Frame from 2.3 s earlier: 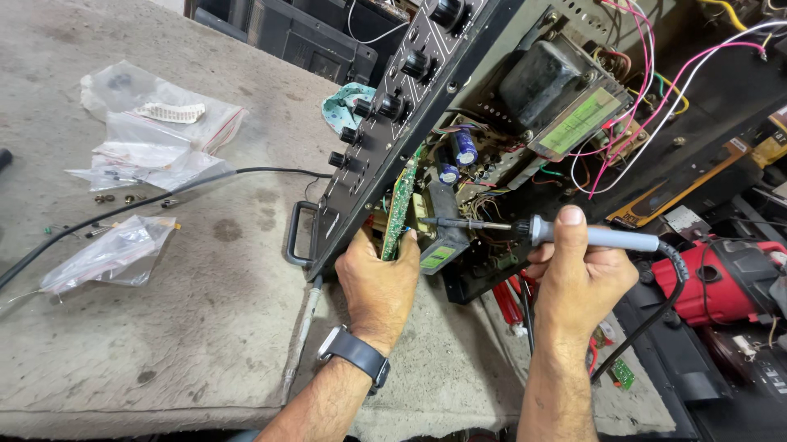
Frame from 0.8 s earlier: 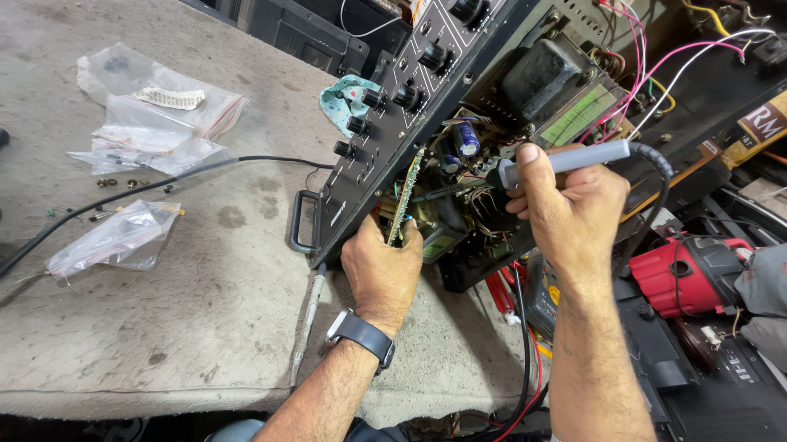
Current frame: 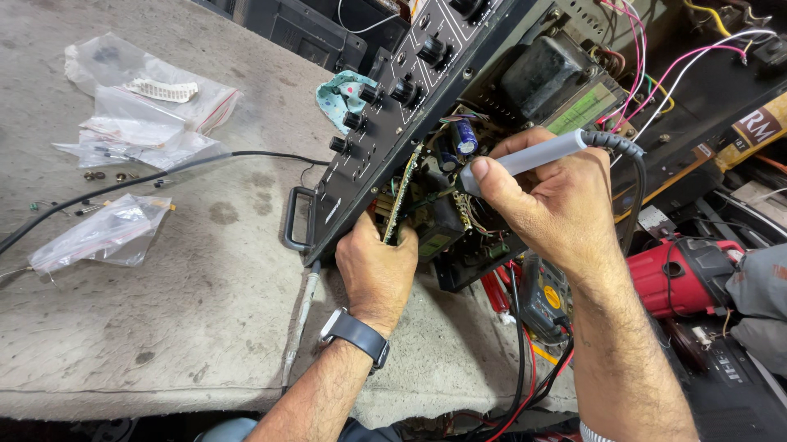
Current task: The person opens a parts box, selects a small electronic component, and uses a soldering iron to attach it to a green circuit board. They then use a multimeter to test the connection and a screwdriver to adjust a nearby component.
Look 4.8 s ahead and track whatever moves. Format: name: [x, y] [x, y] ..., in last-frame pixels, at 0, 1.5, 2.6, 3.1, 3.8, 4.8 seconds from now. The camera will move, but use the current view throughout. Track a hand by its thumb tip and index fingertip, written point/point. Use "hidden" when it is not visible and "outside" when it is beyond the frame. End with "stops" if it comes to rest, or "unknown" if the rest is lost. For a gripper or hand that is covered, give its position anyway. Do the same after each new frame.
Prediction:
soldering iron with light blue handle: [482, 173] [474, 173] [482, 147] [482, 146] [474, 148] [691, 259]
right hand: [479, 169]/[492, 165] [468, 177]/[485, 164] [478, 137]/[490, 156] [477, 134]/[488, 155] [463, 146]/[486, 165] [748, 266]/[713, 265]

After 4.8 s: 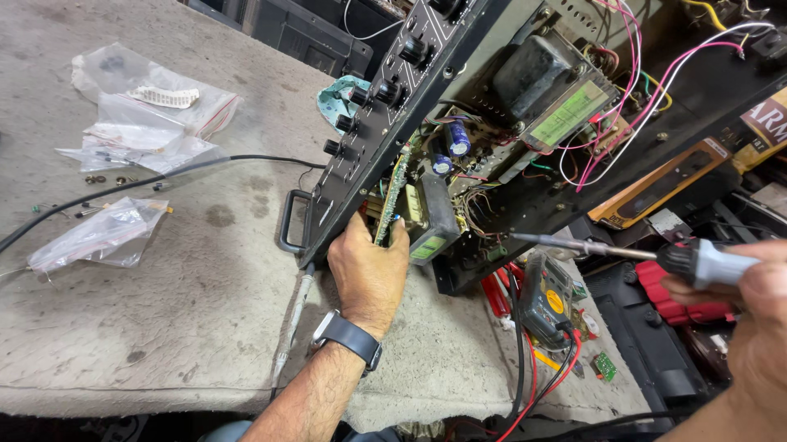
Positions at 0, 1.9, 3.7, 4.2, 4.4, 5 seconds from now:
soldering iron with light blue handle: [695, 262] outside hidden hidden hidden hidden
long green circuit board with LEDs: [392, 196] hidden [373, 205] stops
right hand: [755, 268]/[719, 267] outside unknown

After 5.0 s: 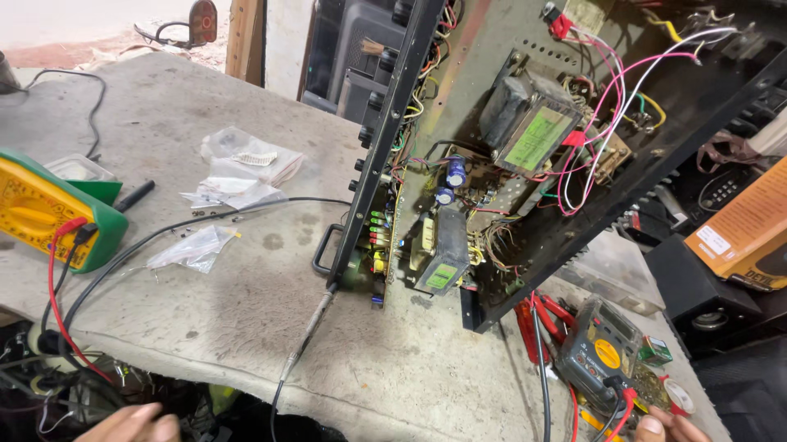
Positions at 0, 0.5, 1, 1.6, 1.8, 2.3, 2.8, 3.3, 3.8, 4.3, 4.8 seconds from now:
long green circuit board with LEDs: [387, 239] [387, 239] [389, 237] [386, 235] [384, 235] [378, 227] [372, 228] [371, 248] [380, 241] [377, 233] [375, 234]
yellow screwdriver: hidden hidden hidden hidden hidden hidden hidden hidden [592, 386] [584, 369] [622, 377]
grey multimeter with yellow dial: [601, 350] [601, 350] [601, 350] [601, 350] [601, 350] [601, 350] [601, 350] [615, 363] [623, 336] [619, 331] [619, 331]
left hand: [178, 399]/[159, 394] [379, 301]/[353, 266] [400, 292]/[372, 256] [399, 286]/[388, 262] [399, 282]/[393, 265] [399, 281]/[399, 267] [386, 288]/[388, 284] [381, 282]/[386, 279] [397, 280]/[404, 277] [381, 276]/[384, 252] [381, 277]/[381, 250]
right hand: [655, 391]/[678, 401] [646, 414]/[665, 425] [653, 426]/[677, 432] [658, 434]/[680, 437] [658, 430]/[677, 441] [663, 436]/[686, 437] outside/[686, 441] [621, 428]/[649, 390] [662, 373]/[670, 351] [579, 388]/[594, 384] [635, 407]/[657, 395]

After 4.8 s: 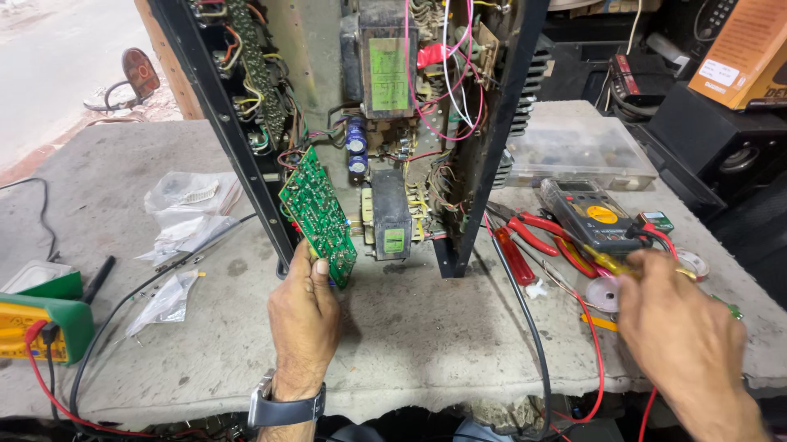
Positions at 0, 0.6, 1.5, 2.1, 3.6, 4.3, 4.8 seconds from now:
long green circuit board with LEDs: [318, 217] [312, 213] [310, 208] [310, 209] [306, 208] [304, 211] [306, 204]
yellow screwdriver: [605, 260] [482, 224] [410, 222] [402, 225] [376, 229] [367, 319] [417, 256]
left hand: [321, 260]/[314, 234] [311, 261]/[302, 237] [314, 258]/[295, 236] [310, 260]/[297, 232] [308, 259]/[291, 232] stops
right hand: [625, 285]/[647, 265] [517, 242]/[525, 215] [449, 234]/[447, 219] [433, 237]/[432, 225] [409, 245]/[403, 231] [376, 298]/[399, 279] [426, 276]/[433, 251]

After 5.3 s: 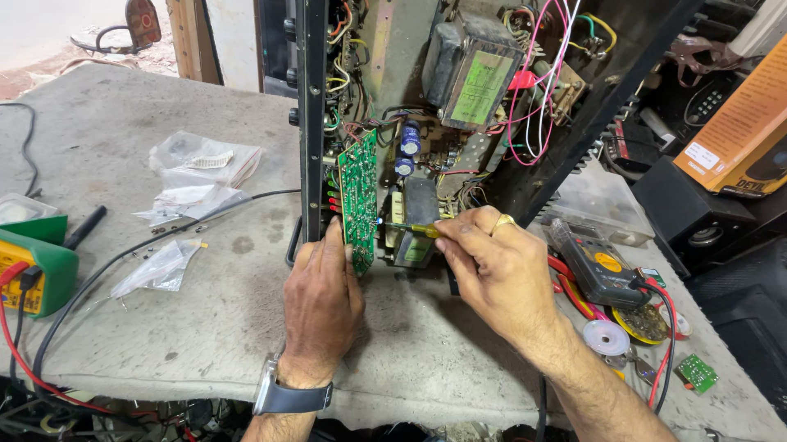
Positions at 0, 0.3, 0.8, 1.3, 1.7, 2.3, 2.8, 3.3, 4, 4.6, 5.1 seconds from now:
yellow screwdriver: [425, 230] [421, 227] [420, 224] [427, 228] [419, 240] [419, 235] [419, 235] [413, 231] [421, 234] [421, 234] [409, 231]
right hand: [442, 245]/[441, 228] [432, 239]/[433, 225] [441, 238]/[432, 225] [429, 242]/[438, 215] [422, 250]/[433, 242] [429, 253]/[427, 234] [428, 249]/[428, 232] [417, 236]/[449, 244] [414, 244]/[443, 236] [413, 246]/[441, 232] [413, 233]/[428, 220]

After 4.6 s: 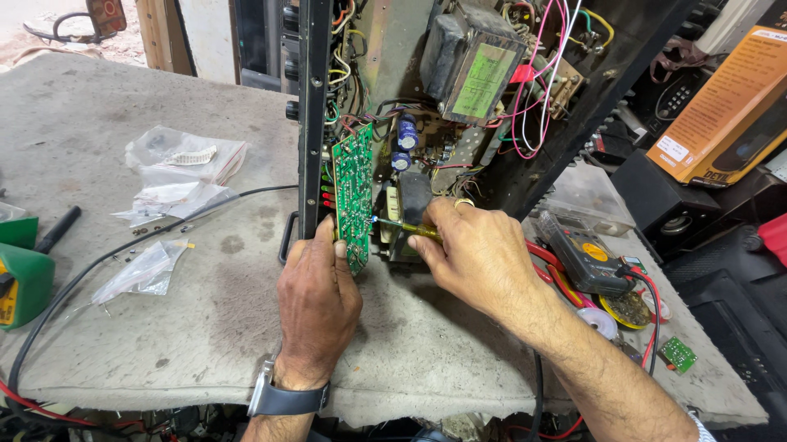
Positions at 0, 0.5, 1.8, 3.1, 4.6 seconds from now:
long green circuit board with LEDs: [354, 196] [353, 195] [352, 200] [341, 213] [344, 212]
yellow screwdriver: [419, 230] [408, 226] [420, 233] [450, 341] [450, 341]
grey multimeter with yellow dial: [584, 253] [584, 253] [584, 253] [580, 248] [568, 194]
left hand: [343, 244]/[338, 216] [342, 243]/[336, 214] [343, 244]/[335, 215] [342, 264]/[328, 245] [340, 262]/[326, 259]
right hand: [413, 242]/[441, 228] [414, 229]/[429, 215] [416, 243]/[437, 224] [559, 275]/[612, 241] [549, 195]/[638, 182]

